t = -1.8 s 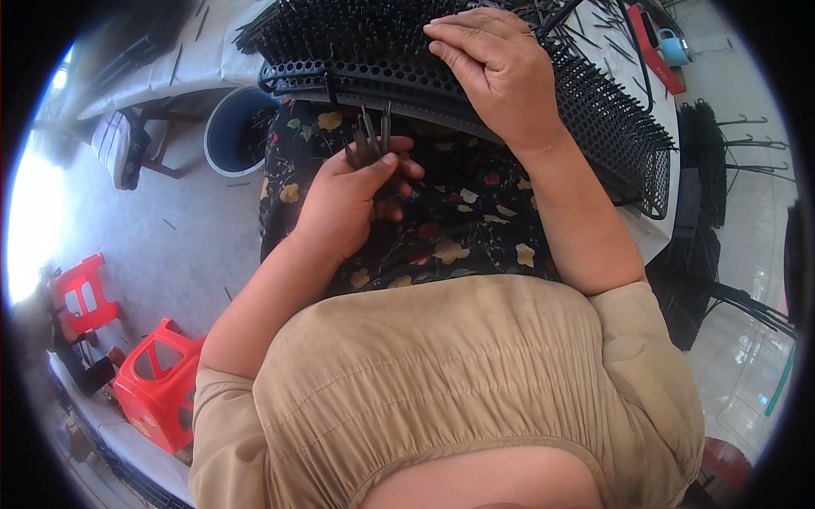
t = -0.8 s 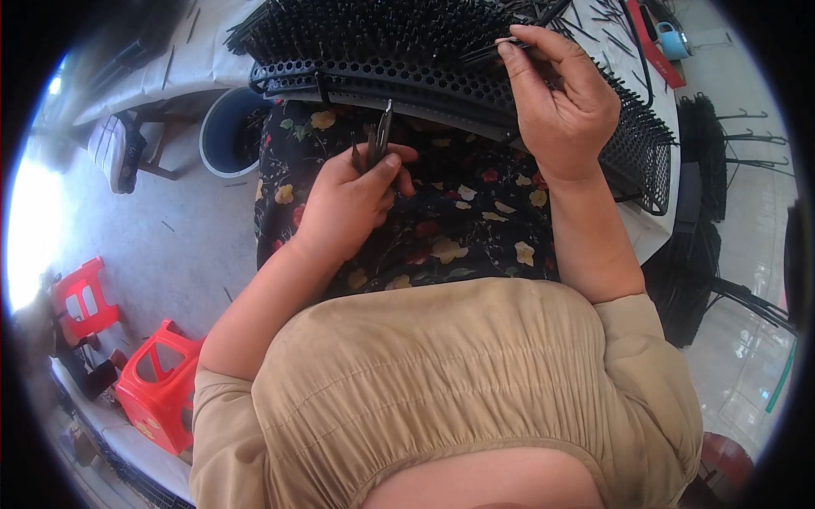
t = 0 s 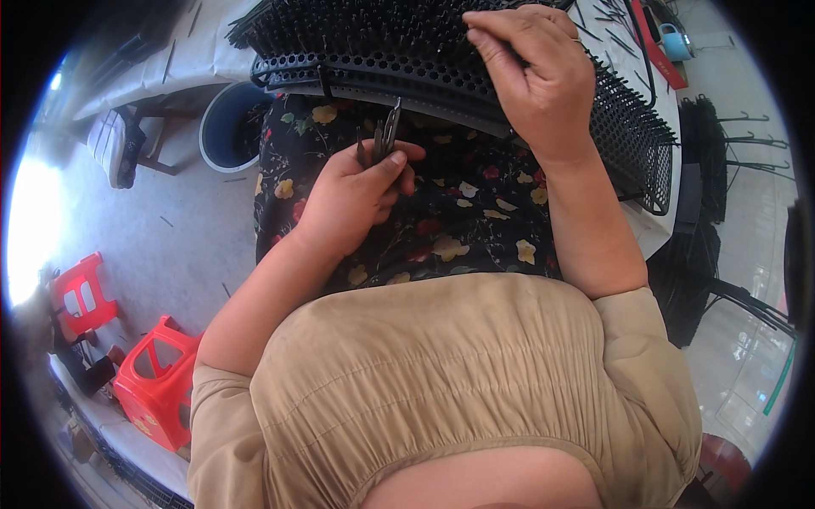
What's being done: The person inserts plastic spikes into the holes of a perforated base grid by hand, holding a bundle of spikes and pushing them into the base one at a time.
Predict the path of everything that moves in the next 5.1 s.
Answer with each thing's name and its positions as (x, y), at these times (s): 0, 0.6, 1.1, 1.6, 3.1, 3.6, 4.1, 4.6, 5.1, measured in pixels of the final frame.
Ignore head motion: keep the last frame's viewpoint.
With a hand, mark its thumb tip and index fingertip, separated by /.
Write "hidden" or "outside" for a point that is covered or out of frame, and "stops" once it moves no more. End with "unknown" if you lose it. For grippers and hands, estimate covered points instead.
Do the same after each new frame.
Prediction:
small bundle of black spikes: (381, 140) (383, 151) (377, 151) (375, 151) (382, 144) (396, 151) (410, 158) (398, 128) (393, 26)
pair of black plastic spikes: hidden (457, 94) (515, 59) (512, 58) hidden hidden hidden hidden hidden
left hand: (402, 156)/(418, 155) (413, 163)/(420, 164) (410, 168)/(410, 154) (404, 161)/(409, 150) (397, 159)/(406, 155) (420, 165)/(429, 155) (422, 174)/(439, 171) (407, 141)/(434, 145) (394, 146)/(395, 136)
right hand: (481, 25)/(486, 10) (484, 71)/(488, 52) (542, 57)/(544, 35) (550, 56)/(539, 34) (491, 49)/(487, 15) (438, 139)/(438, 99) (537, 62)/(554, 49) (419, 110)/(417, 88) (410, 8)/outside

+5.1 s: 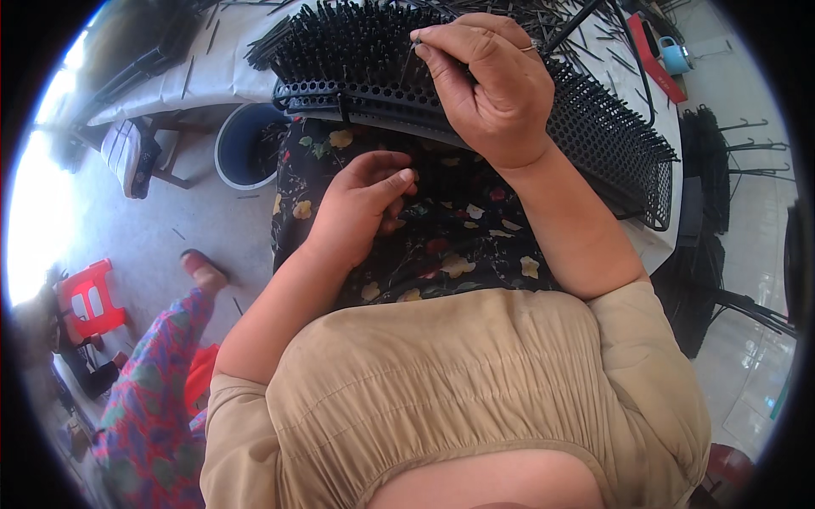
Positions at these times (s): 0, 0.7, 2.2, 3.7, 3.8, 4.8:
thick bundle of black spikes: hidden hidden (303, 33) (433, 243) (421, 241) (417, 226)
left hand: (408, 171)/(408, 161) (405, 170)/(398, 157) (300, 40)/(274, 26) (471, 272)/(474, 251) (463, 264)/(464, 250) (442, 243)/(438, 237)
right hand: (424, 42)/(423, 31) (412, 46)/(406, 37) (496, 222)/(492, 217) (462, 208)/(467, 162) (478, 182)/(496, 119) (739, 394)/(763, 372)

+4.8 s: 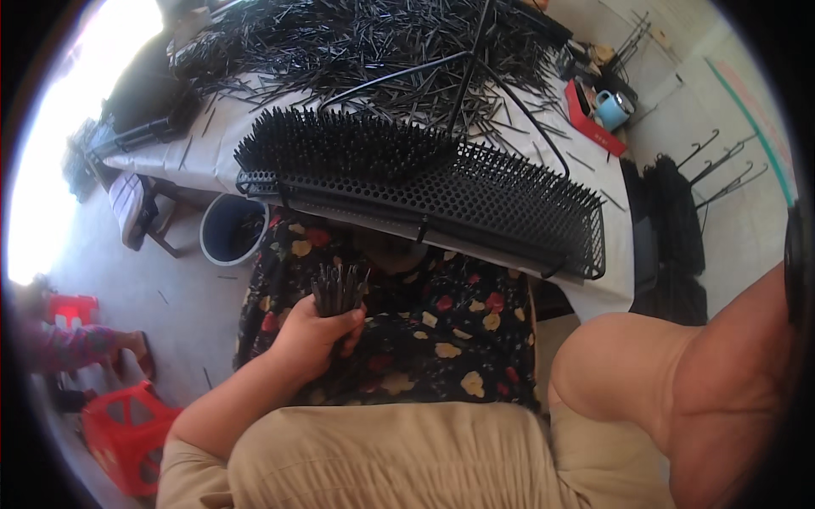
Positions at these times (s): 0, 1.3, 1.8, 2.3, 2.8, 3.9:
thick bundle of black spikes: (339, 293) (302, 256) (220, 238) hidden hidden (111, 132)
left hand: (360, 308)/(359, 304) (326, 261)/(329, 263) (250, 242)/(250, 240) unknown
right hand: (726, 395)/(750, 350) (338, 152)/(340, 133) (362, 136)/(360, 118) (690, 259)/(680, 119) unknown

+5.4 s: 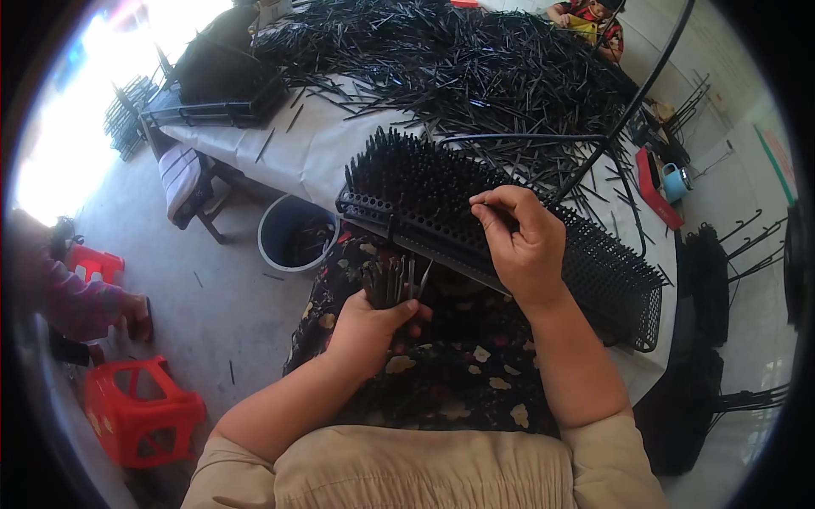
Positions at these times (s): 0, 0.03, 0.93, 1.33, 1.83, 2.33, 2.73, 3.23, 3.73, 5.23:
thick bundle of black spikes: (390, 285) (390, 285) (385, 286) (395, 291) (395, 287) (433, 276) (436, 272) (446, 285) (409, 297) (405, 294)
left hand: (413, 301)/(413, 299) (413, 301)/(413, 298) (412, 300)/(411, 294) (419, 307)/(419, 301) (422, 306)/(421, 301) (451, 293)/(453, 289) (453, 294)/(450, 287) (457, 301)/(454, 295) (430, 312)/(435, 304) (424, 310)/(424, 309)
right hand: (477, 206)/(487, 199) (476, 206)/(486, 199) (456, 234)/(459, 215) (490, 210)/(505, 188) (478, 207)/(480, 184) (483, 255)/(483, 248) (465, 268)/(464, 260) (468, 284)/(470, 272) (440, 294)/(443, 289) (489, 216)/(487, 201)

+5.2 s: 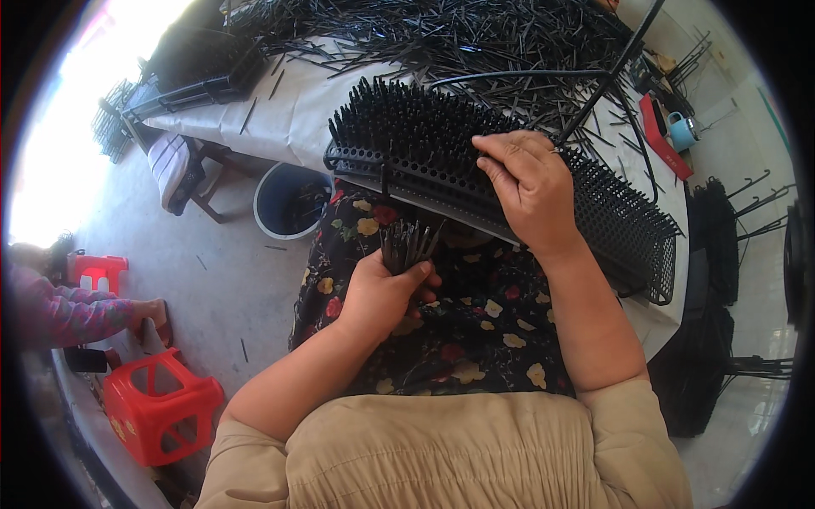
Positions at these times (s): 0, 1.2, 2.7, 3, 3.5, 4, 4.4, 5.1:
black perforated base rack: (503, 188) (503, 188) (503, 188) (503, 188) (503, 188) (503, 188) (507, 197) (500, 164)
thick bundle of black spikes: (405, 249) (398, 250) (419, 257) (421, 260) (429, 263) (427, 258) (417, 242) (502, 215)
black plastic spike: hidden (445, 234) (453, 251) (458, 253) (533, 207) hidden hidden hidden
left hand: (426, 265)/(426, 264) (430, 263)/(432, 261) (445, 275)/(452, 264) (448, 276)/(455, 267) (453, 287)/(458, 275) (446, 278)/(452, 269) (438, 258)/(444, 260) (524, 234)/(529, 235)
right hand: (487, 160)/(484, 142) (544, 171)/(551, 156) (520, 185)/(526, 169) (494, 229)/(511, 200) (529, 210)/(549, 175) (536, 188)/(541, 171) (679, 260)/(690, 253) (618, 237)/(639, 209)

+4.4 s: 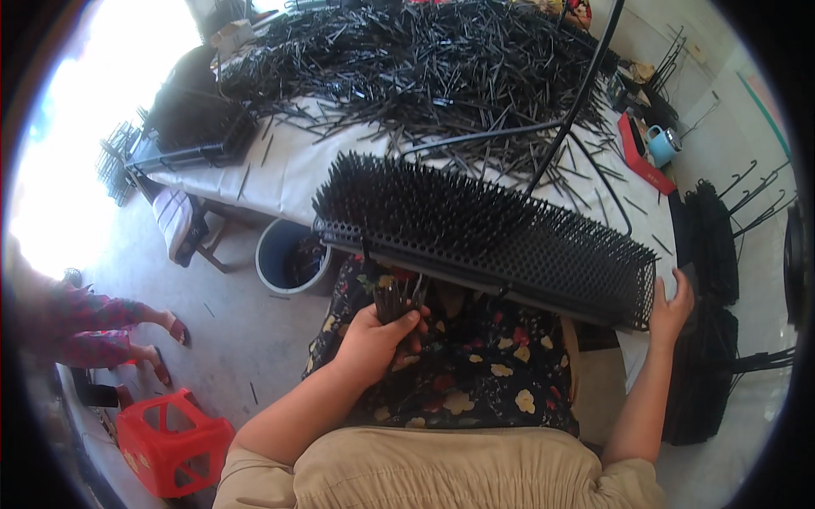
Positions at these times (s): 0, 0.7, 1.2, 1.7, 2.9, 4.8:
black perforated base rack: (486, 242) (470, 220) (456, 214) stops
thick bundle of black spikes: (397, 300) (470, 271) (429, 258) (425, 263) (443, 266) (430, 264)
left hand: (416, 314)/(423, 313) (491, 287)/(498, 286) (452, 283)/(457, 282) (442, 280)/(451, 281) (463, 279)/(472, 277) (446, 278)/(455, 284)
right hand: (660, 280)/(672, 270) (589, 273)/(608, 243) (512, 209)/(514, 197) (506, 183)/(508, 169) (472, 257)/(464, 225) (513, 173)/(508, 154)

